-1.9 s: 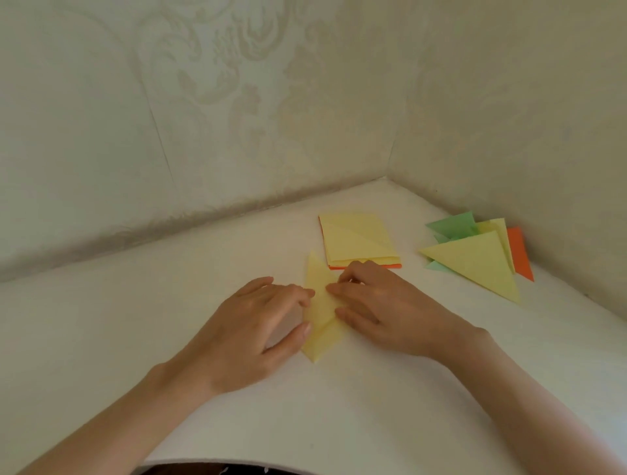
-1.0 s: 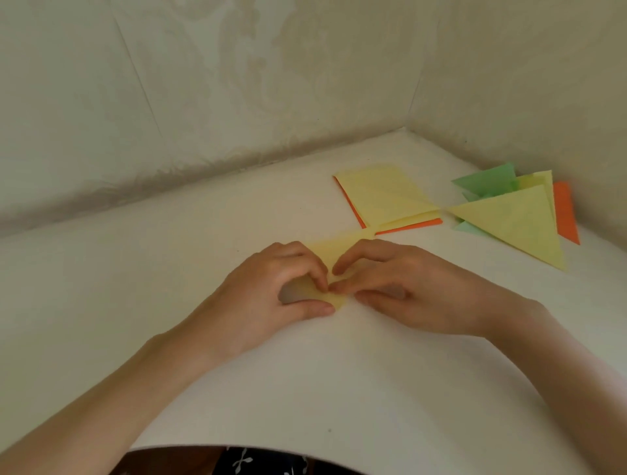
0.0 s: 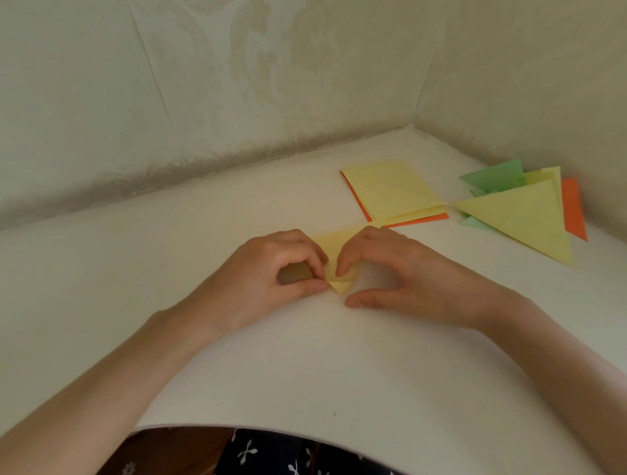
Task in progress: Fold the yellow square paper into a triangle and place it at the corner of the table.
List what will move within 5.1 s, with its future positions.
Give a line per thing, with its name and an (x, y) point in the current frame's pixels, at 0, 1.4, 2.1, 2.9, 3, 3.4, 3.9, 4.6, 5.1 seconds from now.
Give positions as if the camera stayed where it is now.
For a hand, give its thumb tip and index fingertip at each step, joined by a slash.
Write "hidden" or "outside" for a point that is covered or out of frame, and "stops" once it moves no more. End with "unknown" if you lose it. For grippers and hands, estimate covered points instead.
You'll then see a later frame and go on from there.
yellow paper folded into a triangle: (333, 252) (330, 254) (330, 251) (331, 259) (331, 258) (333, 258) (335, 258) (324, 265) (324, 259)
left hand: (334, 283)/(330, 276) (331, 287)/(328, 284) (323, 271)/(324, 266) (311, 303)/(333, 304) (309, 303)/(336, 298) (305, 312)/(340, 310) (301, 310)/(339, 300) (297, 292)/(309, 260) (298, 269)/(302, 261)
right hand: (345, 300)/(335, 276) (337, 291)/(335, 288) (340, 276)/(335, 275) (336, 291)/(336, 284) (336, 292)/(335, 274) (340, 280)/(339, 276) (343, 285)/(346, 281) (358, 277)/(342, 278) (332, 293)/(329, 269)

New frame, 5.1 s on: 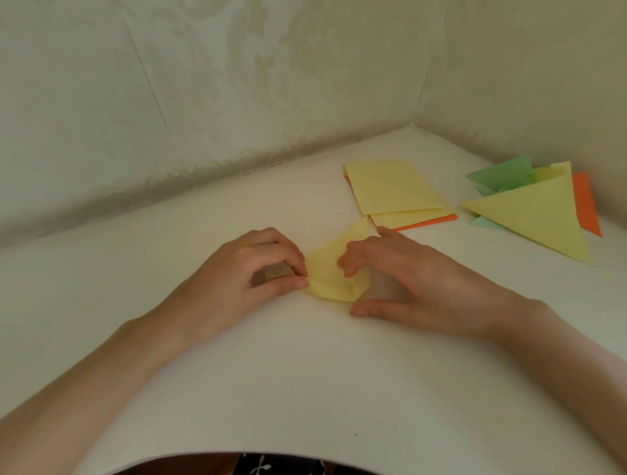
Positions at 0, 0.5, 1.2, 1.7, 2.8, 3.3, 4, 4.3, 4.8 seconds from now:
yellow paper folded into a triangle: (335, 268) (332, 263) (336, 267) (342, 261) (336, 273) (341, 275) (325, 268) (322, 264) (310, 263)
left hand: (309, 280)/(311, 271) (308, 278)/(299, 282) (301, 281)/(284, 276) (282, 295)/(328, 285) (311, 305)/(313, 297) (309, 306)/(299, 302) (299, 333)/(291, 308) (284, 322)/(310, 305) (268, 328)/(298, 320)
right hand: (346, 304)/(340, 279) (350, 272)/(359, 285) (350, 277)/(367, 282) (341, 269)/(361, 262) (356, 301)/(363, 300) (366, 303)/(365, 303) (323, 303)/(333, 307) (308, 318)/(312, 315) (310, 309)/(315, 314)

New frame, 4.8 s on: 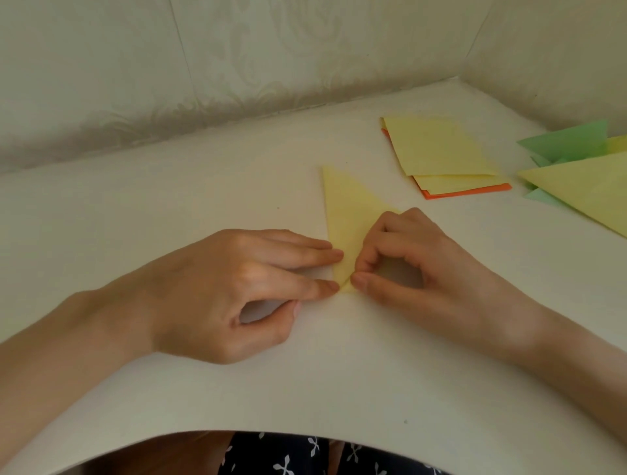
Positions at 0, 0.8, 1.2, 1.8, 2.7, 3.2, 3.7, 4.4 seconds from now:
yellow paper folded into a triangle: (356, 225) (355, 224) (365, 236) (358, 230) (366, 221) stops
left hand: (303, 297)/(332, 289) (310, 311)/(338, 296) (345, 294)/(331, 289) (355, 287)/(323, 262) (332, 251)/(324, 265) (328, 238)/(311, 258) (327, 243)/(305, 251) (299, 262)/(317, 256)
right hand: (357, 279)/(358, 285) (353, 265)/(361, 258) (405, 268)/(387, 251) (394, 239)/(381, 243) (395, 238)/(399, 244) (375, 227)/(398, 239) (381, 222)/(405, 226) (392, 260)/(336, 259)

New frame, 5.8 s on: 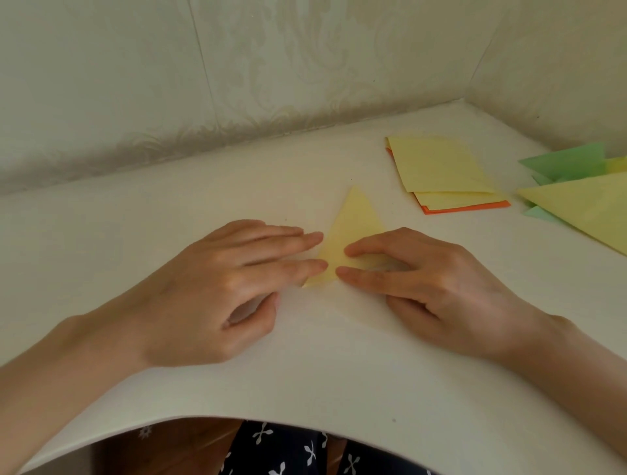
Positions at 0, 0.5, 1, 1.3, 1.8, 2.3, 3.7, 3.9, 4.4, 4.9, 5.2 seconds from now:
yellow paper folded into a triangle: (353, 243) (353, 239) (356, 248) (360, 236) (365, 224) (350, 218) (396, 184) (397, 186) (380, 186) (383, 194) (390, 207)
left hand: (283, 289)/(322, 266) (281, 298)/(317, 282) (294, 275)/(321, 267) (302, 240)/(319, 238) (317, 242)/(336, 235) (306, 225)/(324, 222) (344, 215)/(356, 202) (347, 206)/(348, 193) (349, 223)/(354, 205) (353, 224)/(353, 226) (344, 208)/(347, 218)
right hand: (381, 274)/(341, 269) (379, 276)/(335, 270) (373, 257)/(356, 231) (366, 260)/(372, 261) (371, 250)/(376, 259) (366, 246)/(364, 250) (394, 206)/(389, 212) (398, 205)/(387, 222) (433, 186)/(385, 225) (405, 214)/(404, 232) (406, 213)/(394, 215)

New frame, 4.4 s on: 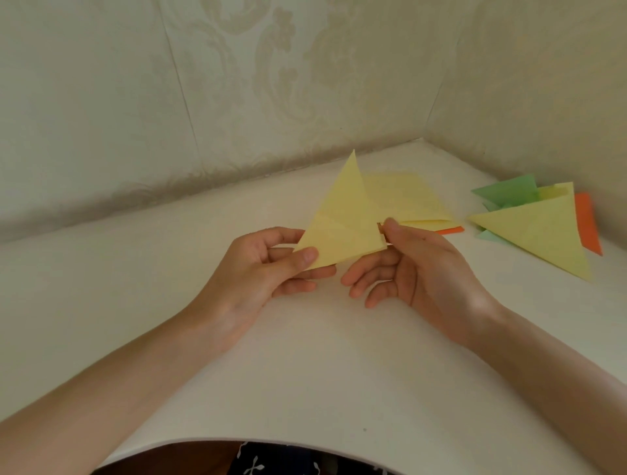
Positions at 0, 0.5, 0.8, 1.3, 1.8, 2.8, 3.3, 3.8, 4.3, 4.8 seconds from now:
yellow paper folded into a triangle: (343, 221) (346, 228) (353, 238) (352, 332) (362, 282) (360, 281) (364, 283) (406, 261) (518, 231) (541, 239)
left hand: (317, 254)/(324, 238) (321, 254)/(324, 256) (313, 241)/(317, 249) (345, 253)/(337, 267) (324, 275)/(311, 275) (323, 293)/(338, 293) (313, 299)/(336, 290) (321, 290)/(339, 278) (428, 275)/(436, 261) (360, 238)/(368, 240)
right hand: (385, 220)/(349, 254) (367, 244)/(366, 259) (366, 243)/(358, 244) (333, 307)/(335, 308) (356, 248)/(368, 253) (399, 269)/(356, 244) (466, 285)/(416, 275) (432, 263)/(434, 247) (544, 242)/(563, 236) (428, 220)/(420, 197)

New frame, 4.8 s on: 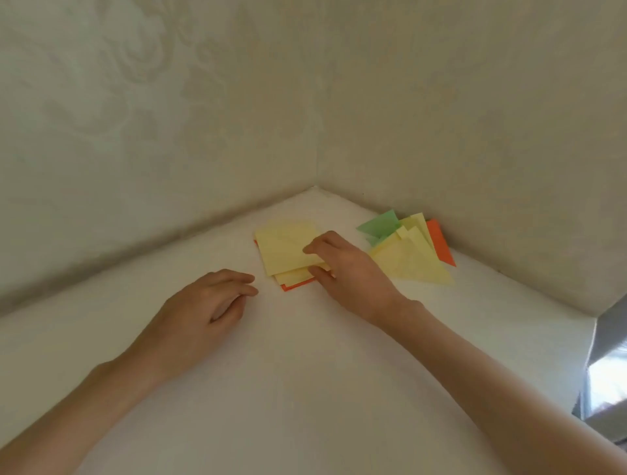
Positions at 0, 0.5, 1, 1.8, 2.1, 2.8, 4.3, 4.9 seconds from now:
yellow square paper sheet: (292, 248) (283, 237) (232, 326) (232, 325) (238, 319) (230, 331) (259, 303) (226, 404)
left hand: (244, 297)/(261, 295) (217, 303)/(224, 276) (197, 365)/(211, 347) (253, 316)/(257, 276) (254, 327)/(261, 299) (235, 333)/(235, 284) (213, 302)/(220, 306) (234, 317)/(240, 327)
right hand: (311, 265)/(303, 245) (297, 241)/(300, 246) (251, 353)/(251, 351) (262, 316)/(284, 331) (264, 309)/(280, 321) (260, 315)/(259, 314) (290, 290)/(288, 289) (284, 285)/(269, 285)

